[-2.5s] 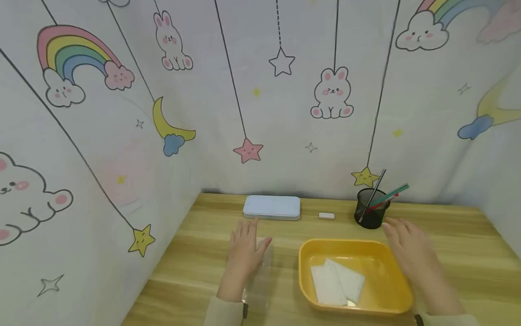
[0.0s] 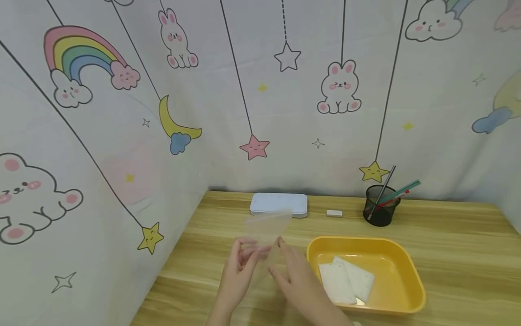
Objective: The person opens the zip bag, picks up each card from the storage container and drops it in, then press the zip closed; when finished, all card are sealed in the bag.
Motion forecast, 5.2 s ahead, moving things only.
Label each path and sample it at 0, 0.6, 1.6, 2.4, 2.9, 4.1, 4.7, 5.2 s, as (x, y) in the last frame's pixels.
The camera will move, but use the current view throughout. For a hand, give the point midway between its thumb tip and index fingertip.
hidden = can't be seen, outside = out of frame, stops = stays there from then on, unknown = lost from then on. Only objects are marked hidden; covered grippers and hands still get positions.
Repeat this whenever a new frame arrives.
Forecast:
clear plastic zip bag: (265, 241) (291, 249) (322, 239) (322, 232) (324, 230) (321, 238) stops
left hand: (255, 245) (273, 244) (317, 239) (327, 248) (324, 249) (327, 256) (324, 261) (323, 262)
right hand: (270, 250) (312, 239) (346, 242) (330, 261) (325, 258) (330, 262) stops

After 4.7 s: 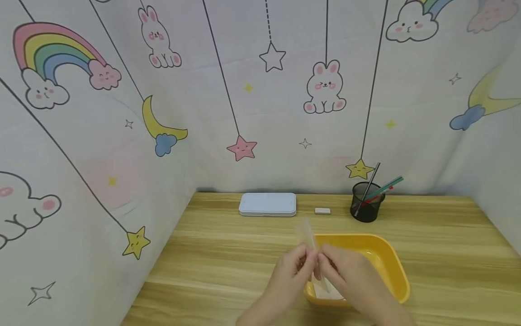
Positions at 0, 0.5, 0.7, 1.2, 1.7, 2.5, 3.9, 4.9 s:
clear plastic zip bag: (309, 241) (309, 240) (314, 232) (317, 235) (313, 235) (289, 239) (289, 251) (288, 253)
left hand: (312, 259) (310, 260) (309, 259) (298, 258) (289, 257) (308, 265) (328, 261) (316, 251)
right hand: (315, 261) (317, 261) (321, 256) (327, 255) (345, 247) (311, 249) (319, 254) (323, 249)

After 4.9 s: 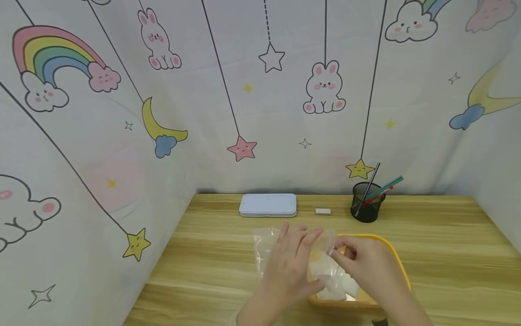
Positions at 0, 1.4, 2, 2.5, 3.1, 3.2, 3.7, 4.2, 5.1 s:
clear plastic zip bag: (289, 254) (282, 251) (275, 247) (276, 247) (276, 245) (276, 245) (272, 245) (271, 247) (268, 249)
white card: (328, 281) (328, 281) (328, 281) (326, 275) (328, 276) (328, 276) (333, 275) (334, 254) (332, 235)
left hand: (316, 251) (310, 256) (293, 245) (294, 245) (292, 244) stops
right hand: (324, 249) (314, 249) (335, 273) (325, 270) (328, 268) (329, 266) (340, 264) (346, 251) (347, 238)

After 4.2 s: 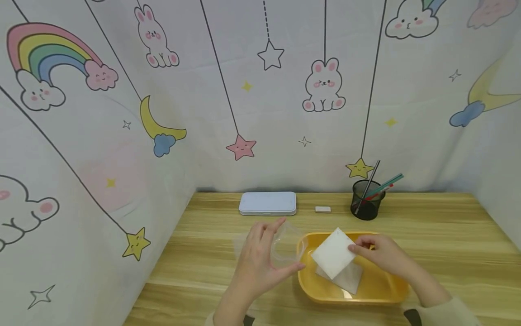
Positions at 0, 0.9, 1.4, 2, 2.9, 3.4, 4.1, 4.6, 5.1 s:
clear plastic zip bag: (271, 245) (268, 248) (267, 249) (267, 251) (265, 251) (269, 252) (272, 254) (277, 258) (282, 258)
white card: (335, 253) (334, 234) (326, 235) (320, 237) (308, 245) (299, 249) (291, 254) (278, 260) (277, 261)
left hand: (290, 241) (289, 241) (290, 240) (291, 241) (291, 242) (298, 243) (306, 246) (313, 256) (319, 266)
right hand: (346, 249) (347, 237) (340, 241) (335, 243) (323, 251) (313, 253) (298, 258) (301, 266) (308, 271)

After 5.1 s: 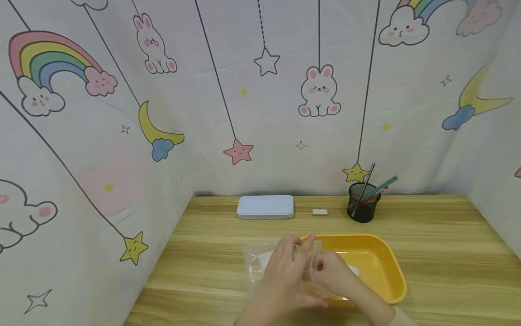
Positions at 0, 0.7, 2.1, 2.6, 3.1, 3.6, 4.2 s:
clear plastic zip bag: (278, 260) (276, 259) (268, 251) stops
white card: (333, 277) (333, 277) (335, 273) (335, 273) (337, 268) (340, 264) (343, 254)
left hand: (315, 268) (305, 253) (286, 241) stops
right hand: (305, 273) (302, 251) (342, 270) (343, 271) (343, 266) (346, 263) (346, 245)

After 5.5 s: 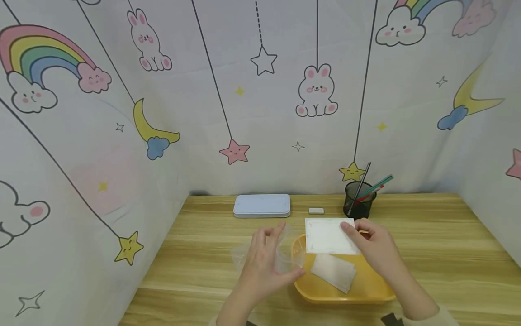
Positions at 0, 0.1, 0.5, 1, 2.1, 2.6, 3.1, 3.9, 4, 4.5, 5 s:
clear plastic zip bag: (269, 254) (268, 255) (269, 256) (270, 258) (273, 258) (274, 260) (275, 262) (278, 264) (277, 263) (267, 257) (266, 256)
white card: hidden hidden hidden hidden (257, 266) (257, 267) (257, 268) (259, 271) (258, 270) (247, 266) (246, 267)
white card: (331, 236) (328, 237) (324, 242) (321, 246) (307, 257) (300, 259) (296, 263) (294, 266) (295, 266) (282, 260) (281, 260)
left hand: (290, 244) (291, 245) (293, 245) (295, 245) (299, 251) (304, 252) (307, 254) (308, 258) (305, 255) (291, 246) (289, 247)
right hand: (343, 231) (341, 232) (334, 236) (331, 238) (314, 247) (302, 250) (299, 253) (295, 256) (297, 250) (324, 243) (337, 266)

